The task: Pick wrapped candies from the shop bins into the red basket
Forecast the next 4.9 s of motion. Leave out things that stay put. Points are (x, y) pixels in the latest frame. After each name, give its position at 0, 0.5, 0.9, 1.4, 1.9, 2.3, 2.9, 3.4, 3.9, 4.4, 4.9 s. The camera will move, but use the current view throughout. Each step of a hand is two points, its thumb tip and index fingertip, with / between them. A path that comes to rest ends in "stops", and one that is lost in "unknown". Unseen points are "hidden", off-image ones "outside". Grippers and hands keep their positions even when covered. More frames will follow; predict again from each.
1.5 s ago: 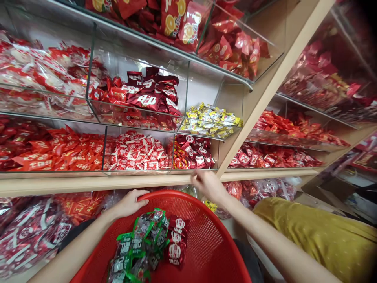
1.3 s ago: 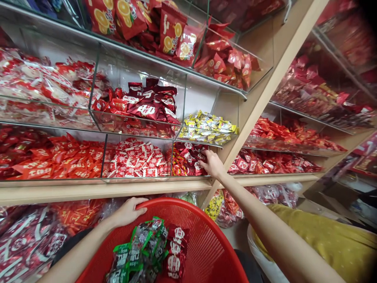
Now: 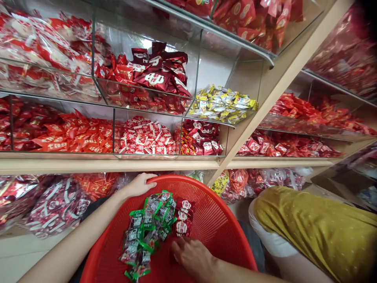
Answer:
red plastic basket: (170, 244) (169, 243) (169, 241) (170, 241) (170, 241) (169, 241) (170, 228) (172, 221) (172, 227) (170, 236) (170, 235)
dark red wrapped candy: (191, 207) (187, 222) (189, 223) (191, 224) (192, 226) (185, 224) hidden hidden hidden hidden hidden
dark red wrapped candy: hidden hidden hidden hidden hidden hidden hidden hidden (205, 143) (212, 147) (186, 200)
right hand: (181, 259)/(176, 253) (192, 229)/(187, 217) (182, 224)/(181, 219) (198, 237)/(194, 226) (197, 239)/(194, 231) (190, 234)/(187, 224) (184, 205)/(188, 196) (206, 142)/(209, 139) (203, 146)/(205, 134) (215, 143)/(217, 147) (193, 198)/(196, 199)

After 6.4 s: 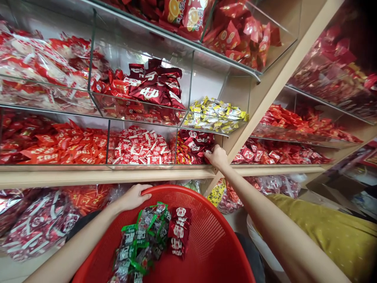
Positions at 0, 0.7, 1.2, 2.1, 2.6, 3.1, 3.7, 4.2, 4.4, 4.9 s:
red plastic basket: (166, 249) (166, 254) (166, 255) (167, 247) (167, 245) (171, 236) (170, 233) (171, 232) (171, 231) (166, 246)
dark red wrapped candy: (208, 154) (190, 205) (180, 213) stops
dark red wrapped candy: hidden hidden hidden hidden hidden hidden (209, 157) (213, 154) (215, 153) (214, 178)
right hand: (206, 153)/(212, 150) (190, 209)/(189, 194) (182, 231)/(176, 216) unknown

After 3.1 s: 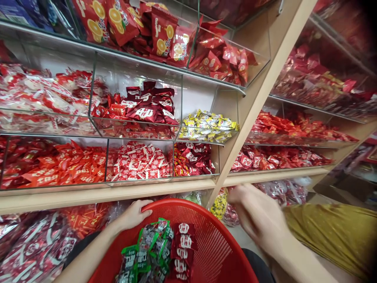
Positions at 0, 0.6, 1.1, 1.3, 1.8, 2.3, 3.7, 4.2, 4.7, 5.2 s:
red plastic basket: (173, 257) (173, 253) (173, 252) (173, 251) (168, 268) (169, 273) (167, 273) (166, 270) (170, 254) (169, 244)
dark red wrapped candy: hidden (207, 167) (211, 165) (212, 164) (213, 189) (195, 205) (189, 221) (184, 223) stops

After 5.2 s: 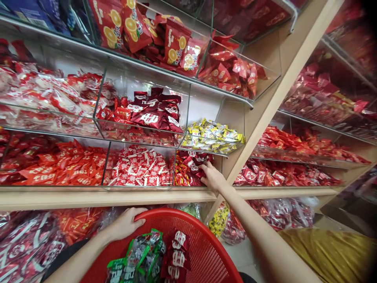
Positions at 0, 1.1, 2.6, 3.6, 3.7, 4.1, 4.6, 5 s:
red plastic basket: (163, 261) (161, 272) outside (155, 261) (154, 259) (151, 261) (147, 271) (143, 281)
dark red wrapped candy: hidden (202, 171) (178, 236) (164, 229) stops
dark red wrapped candy: hidden hidden hidden hidden hidden (202, 173) (201, 190) (184, 213)
left hand: (146, 220)/(153, 215) (146, 220)/(151, 216) (145, 221)/(150, 217) (140, 220)/(148, 213) (139, 219)/(148, 212) (134, 218)/(142, 209) (133, 217)/(138, 210) (134, 216)/(138, 212)
right hand: (203, 177)/(199, 167) (208, 165)/(210, 167) (179, 267)/(175, 244) (201, 171)/(207, 171) (198, 170)/(207, 168) (198, 172)/(207, 167) (201, 185)/(202, 186) (188, 210)/(178, 216)

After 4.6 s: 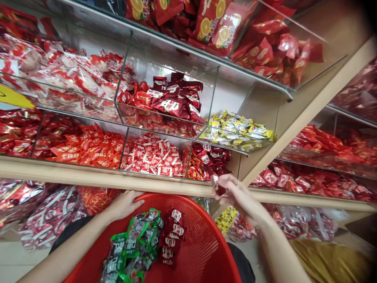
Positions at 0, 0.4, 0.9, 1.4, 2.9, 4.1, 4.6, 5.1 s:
red plastic basket: (157, 252) (153, 260) (152, 270) (148, 278) (147, 266) (151, 261) (150, 267) (150, 270)
dark red wrapped candy: (218, 186) (197, 206) (190, 216) (178, 242) (179, 260) (180, 271) stops
dark red wrapped candy: hidden hidden hidden hidden hidden (210, 169) (219, 169) (195, 246)
right hand: (218, 181)/(218, 182) (199, 203)/(190, 207) (190, 218)/(189, 206) (179, 252)/(179, 234) (184, 265)/(179, 256) (205, 173)/(211, 168) (215, 172)/(217, 172) (199, 257)/(191, 250)

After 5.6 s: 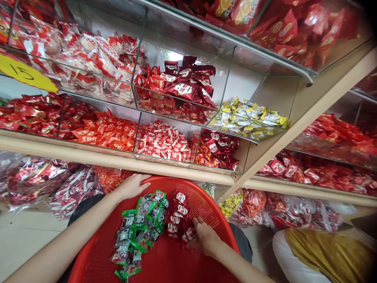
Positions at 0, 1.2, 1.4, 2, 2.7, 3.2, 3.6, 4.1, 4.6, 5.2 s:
red plastic basket: (160, 241) (160, 237) (159, 234) (162, 227) (161, 234) (160, 237) (159, 237) (160, 232) (160, 234) (159, 237)
dark red wrapped candy: hidden hidden hidden (223, 160) (220, 166) (194, 223) (188, 219) stops
right hand: (193, 249)/(192, 220) (211, 190)/(212, 193) (221, 164)/(223, 164) (223, 162)/(222, 161) (226, 168)/(225, 172) (195, 221)/(204, 228) (191, 222)/(194, 226) (209, 200)/(212, 206) (232, 164)/(236, 165) (229, 164)/(234, 161)

